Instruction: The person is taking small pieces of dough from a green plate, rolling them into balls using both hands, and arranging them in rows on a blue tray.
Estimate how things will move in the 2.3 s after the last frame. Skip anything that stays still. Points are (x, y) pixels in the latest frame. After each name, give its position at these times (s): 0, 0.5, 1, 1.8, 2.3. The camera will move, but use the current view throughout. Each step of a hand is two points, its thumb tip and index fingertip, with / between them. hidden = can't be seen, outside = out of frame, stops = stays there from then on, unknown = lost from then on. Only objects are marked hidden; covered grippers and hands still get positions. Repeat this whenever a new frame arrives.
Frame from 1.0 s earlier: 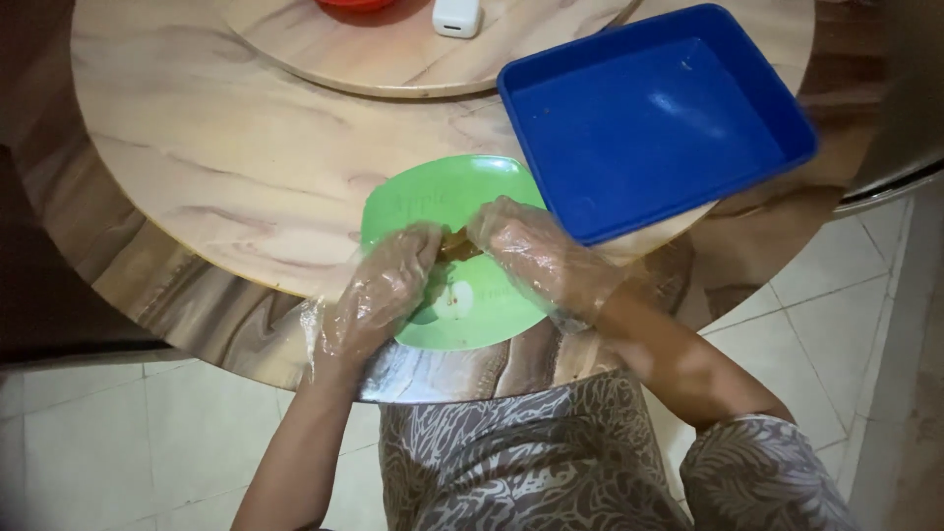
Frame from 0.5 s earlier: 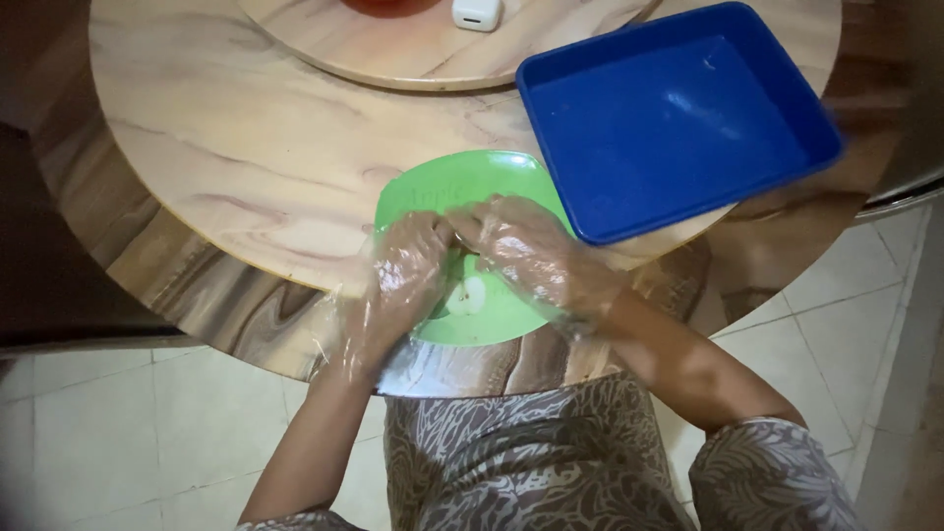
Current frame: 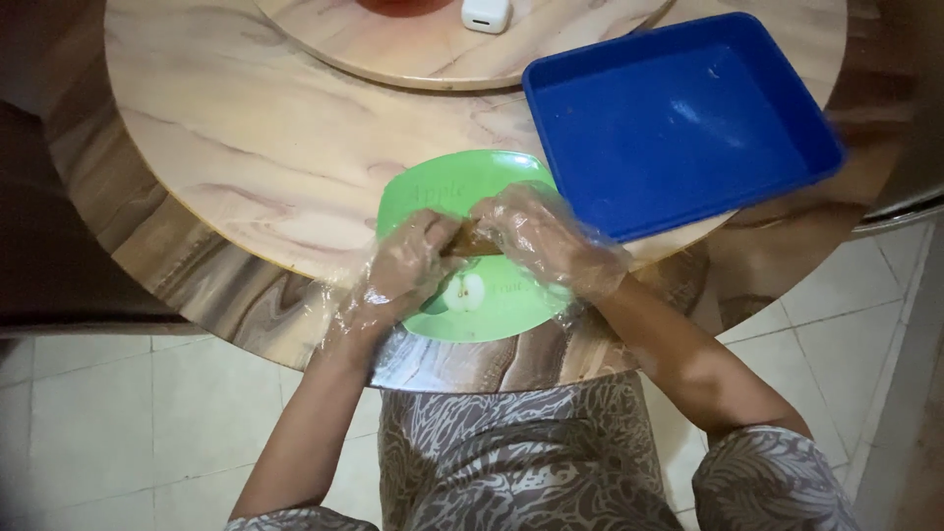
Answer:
brown dough log: (470, 240) (459, 238) (470, 236) (491, 228) (488, 226)
right hand: (466, 234)/(476, 244) (471, 244)/(476, 247) (486, 246)/(491, 230) (470, 240)/(466, 226) (486, 260)/(474, 232)

